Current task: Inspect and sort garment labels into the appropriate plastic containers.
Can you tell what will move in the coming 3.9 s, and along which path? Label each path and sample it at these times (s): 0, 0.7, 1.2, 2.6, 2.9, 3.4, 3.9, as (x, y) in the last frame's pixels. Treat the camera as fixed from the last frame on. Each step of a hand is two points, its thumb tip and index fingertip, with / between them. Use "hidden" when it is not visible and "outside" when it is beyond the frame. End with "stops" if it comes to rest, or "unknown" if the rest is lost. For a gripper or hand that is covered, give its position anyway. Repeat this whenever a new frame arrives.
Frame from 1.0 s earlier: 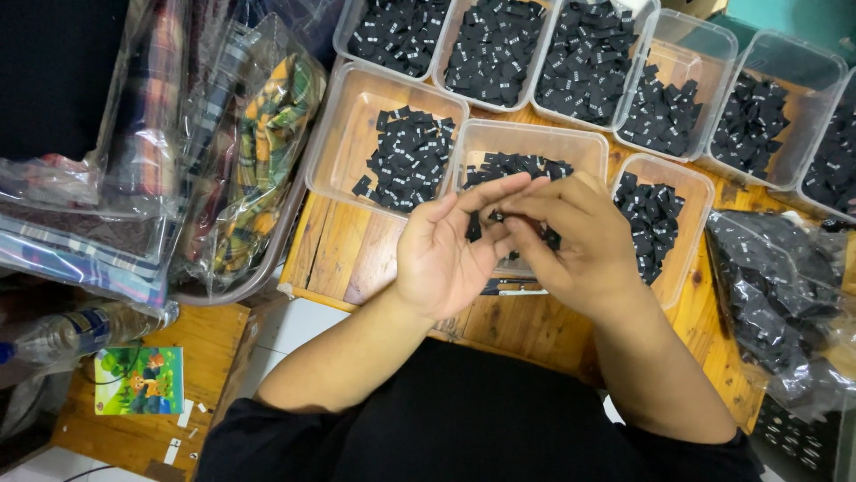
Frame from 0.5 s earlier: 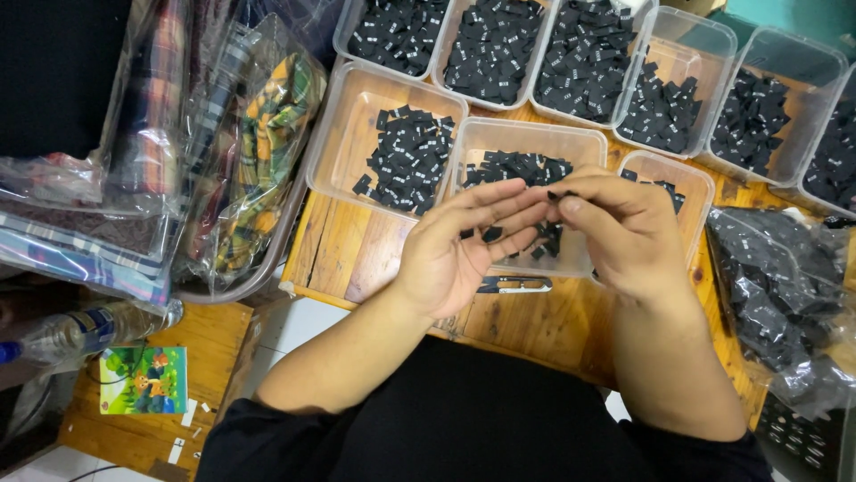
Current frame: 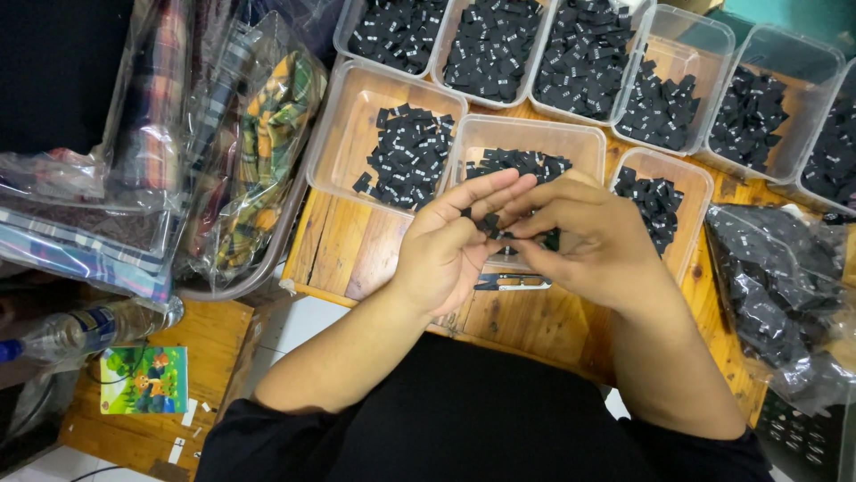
small black garment label: (467, 213) (470, 221) (417, 215) (371, 194) (413, 203) (422, 172) (386, 151)
small black garment label: (492, 228) (489, 232) (506, 197) (543, 139) hidden hidden hidden
left hand: (486, 238)/(512, 172) (473, 242)/(514, 181) (421, 194)/(462, 164) (332, 189)/(392, 143) (362, 181)/(450, 136) (432, 179)/(440, 121) (381, 171)/(387, 97)
right hand: (508, 240)/(512, 235) (495, 235)/(500, 220) (516, 204)/(515, 186) (547, 146)/(554, 119) (695, 227)/(697, 215) (610, 220)/(612, 200) (609, 250)/(617, 217)

